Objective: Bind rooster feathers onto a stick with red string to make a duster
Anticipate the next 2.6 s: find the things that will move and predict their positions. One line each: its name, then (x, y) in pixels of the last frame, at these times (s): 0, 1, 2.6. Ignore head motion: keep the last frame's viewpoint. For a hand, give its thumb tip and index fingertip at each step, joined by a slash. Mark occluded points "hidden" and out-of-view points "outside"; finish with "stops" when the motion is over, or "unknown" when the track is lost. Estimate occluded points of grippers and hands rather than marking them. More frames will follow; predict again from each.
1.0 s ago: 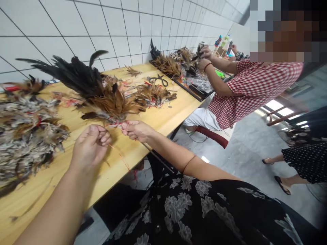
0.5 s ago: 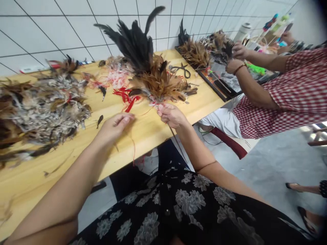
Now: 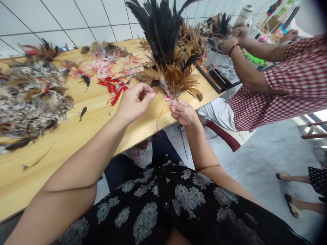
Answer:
black and brown feather duster on a stick: (168, 71) (178, 73) (156, 72)
red binding string: (159, 117) (166, 119) (162, 122)
brown feather tuft with red tie: hidden (151, 78) (128, 74)
left hand: (155, 95)/(149, 94) (150, 85)/(145, 87) (140, 82)/(133, 85)
right hand: (168, 101)/(173, 105) (174, 104)/(172, 99) (160, 98)/(157, 100)

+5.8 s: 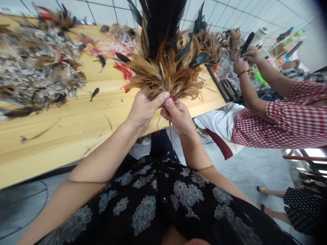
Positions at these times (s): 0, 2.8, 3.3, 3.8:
black and brown feather duster on a stick: (163, 65) (192, 49) (187, 51) (179, 55)
red binding string: (159, 121) (154, 94) (156, 119) (158, 147)
left hand: (172, 89)/(163, 96) (118, 91)/(108, 95) unknown
right hand: (160, 91)/(162, 111) (197, 87)/(192, 87) unknown

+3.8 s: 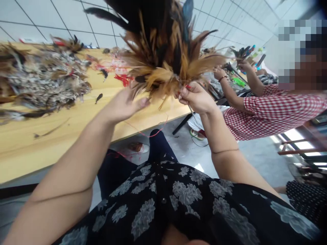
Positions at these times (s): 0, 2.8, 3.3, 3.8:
black and brown feather duster on a stick: (166, 60) (195, 65) (142, 91) (150, 95)
red binding string: (156, 133) (134, 125) hidden hidden
right hand: (170, 85)/(182, 93) (187, 87)/(194, 93) (157, 113)/(164, 123) (157, 116)/(166, 123)

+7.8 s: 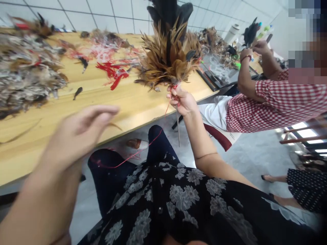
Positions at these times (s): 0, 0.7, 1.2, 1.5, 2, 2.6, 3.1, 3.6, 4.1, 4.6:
black and brown feather duster on a stick: (169, 56) (176, 58) (167, 64) (164, 62) (117, 55) (102, 61) (107, 62) (108, 65) (106, 59) (104, 57)
red binding string: (151, 143) (169, 110) (168, 106) (166, 104) (144, 113) (133, 113) (134, 117) (133, 115) stops
brown feather tuft with white base: hidden (148, 75) (149, 78) (132, 78) (120, 67) (110, 76) (118, 76) (115, 74) (116, 73) hidden
right hand: (169, 90)/(173, 88) (171, 86)/(176, 88) (163, 83)/(169, 88) (160, 79)/(165, 87) (125, 78)/(130, 85) (114, 88)/(119, 91) (122, 92)/(125, 90) (116, 85)/(122, 95) (110, 76)/(126, 94) (112, 75)/(126, 94)

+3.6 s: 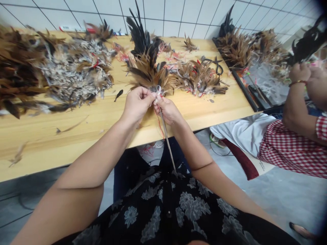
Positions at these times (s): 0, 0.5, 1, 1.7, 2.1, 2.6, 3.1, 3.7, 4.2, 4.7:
black and brown feather duster on a stick: (150, 73) (150, 70) (150, 69) (147, 64) (144, 62) (156, 54) (173, 66) (181, 87) (150, 139) (173, 44)
red binding string: (160, 125) (159, 126) (160, 127) (159, 129) (158, 126) (162, 125) (159, 122) (153, 119) (160, 112) (126, 114)
left hand: (156, 95)/(150, 97) (164, 89)/(158, 101) (167, 93)/(160, 101) (167, 90)/(158, 104) (167, 87)/(161, 97) (174, 106)/(170, 98) (164, 103)/(167, 108) (162, 105)/(167, 106) (153, 98)/(152, 91) (177, 114)/(172, 114)
right hand: (152, 93)/(155, 103) (150, 86)/(159, 104) (151, 85)/(160, 105) (152, 84)/(159, 103) (150, 88)/(160, 102) (161, 85)/(172, 96) (184, 90)/(182, 95) (196, 92)/(195, 97) (176, 126)/(186, 130) (203, 73)/(196, 79)

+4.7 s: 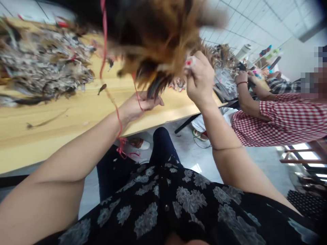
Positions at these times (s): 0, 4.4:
black and brown feather duster on a stick: (156, 41) (161, 57)
red binding string: (115, 102) (167, 114)
left hand: (164, 99)/(159, 102) (162, 129)/(161, 134)
right hand: (181, 65)/(176, 71) (178, 81)/(174, 87)

